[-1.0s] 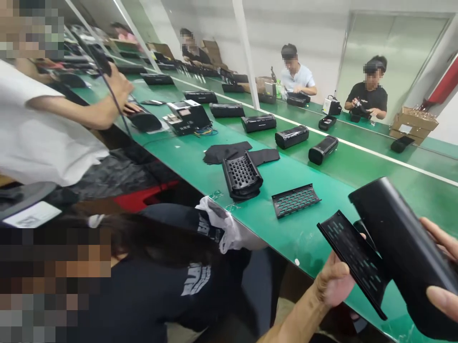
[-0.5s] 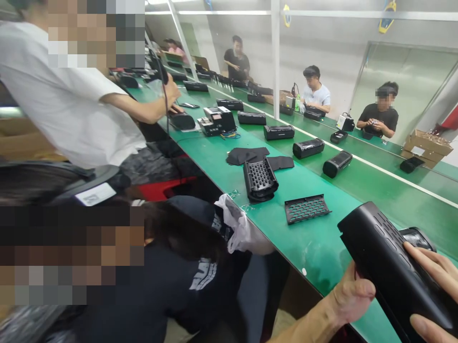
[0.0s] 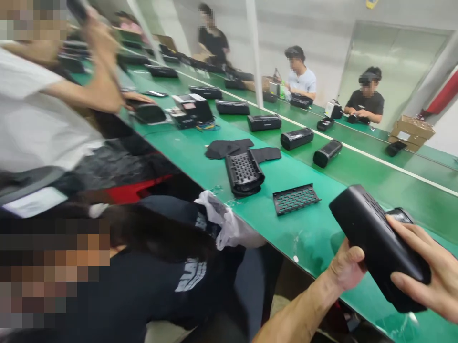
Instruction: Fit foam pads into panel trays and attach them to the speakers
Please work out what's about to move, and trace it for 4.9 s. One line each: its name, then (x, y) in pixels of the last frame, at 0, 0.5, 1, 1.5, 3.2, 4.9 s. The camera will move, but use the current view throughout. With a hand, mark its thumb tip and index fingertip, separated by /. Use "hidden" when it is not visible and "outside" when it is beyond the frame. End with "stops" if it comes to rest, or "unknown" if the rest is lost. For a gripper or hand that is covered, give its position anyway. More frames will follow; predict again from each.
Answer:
black speaker body: (379, 246) (380, 224) (404, 251) (404, 243) (426, 281) outside
left hand: (366, 254)/(380, 226) (369, 232)/(368, 204) (348, 247)/(349, 193) (354, 235)/(375, 231) (352, 249)/(346, 223) unknown

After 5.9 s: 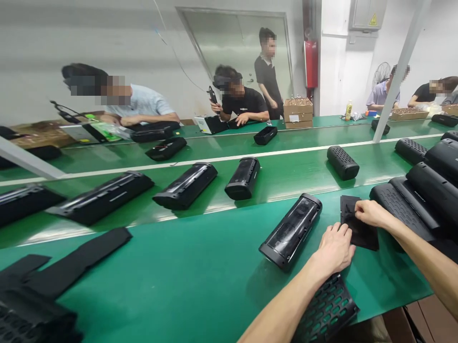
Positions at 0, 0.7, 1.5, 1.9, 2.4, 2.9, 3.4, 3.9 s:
black perforated panel tray: (328, 310) (328, 310) (325, 312) (328, 311) (321, 313) stops
black foam pad: (358, 221) (376, 176) (323, 316) (326, 315) (318, 316) stops
left hand: (355, 246)/(350, 237) (371, 222)/(363, 216) (301, 313)/(301, 312) (285, 314)/(283, 300) (281, 304)/(279, 306) (282, 308)/(280, 306) stops
right hand: (351, 211)/(356, 212) (376, 167)/(381, 170) (339, 291)/(349, 297) (345, 276)/(341, 264) (335, 280)/(337, 273) (337, 279)/(341, 280) (339, 285)/(342, 281) (339, 285)/(342, 280)

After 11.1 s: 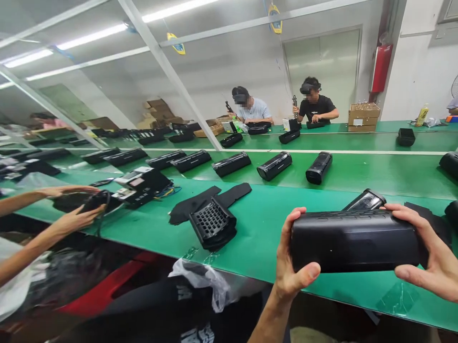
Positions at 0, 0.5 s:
black speaker body: (356, 241) (359, 260)
left hand: (312, 271)/(295, 216) (322, 280)/(309, 232)
right hand: (397, 260)/(394, 216) (408, 289)/(394, 230)

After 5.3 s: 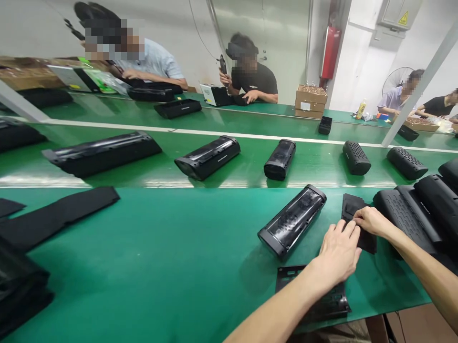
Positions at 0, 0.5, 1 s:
left hand: (360, 251)/(357, 237) (361, 240)/(353, 236) (360, 222)/(358, 222)

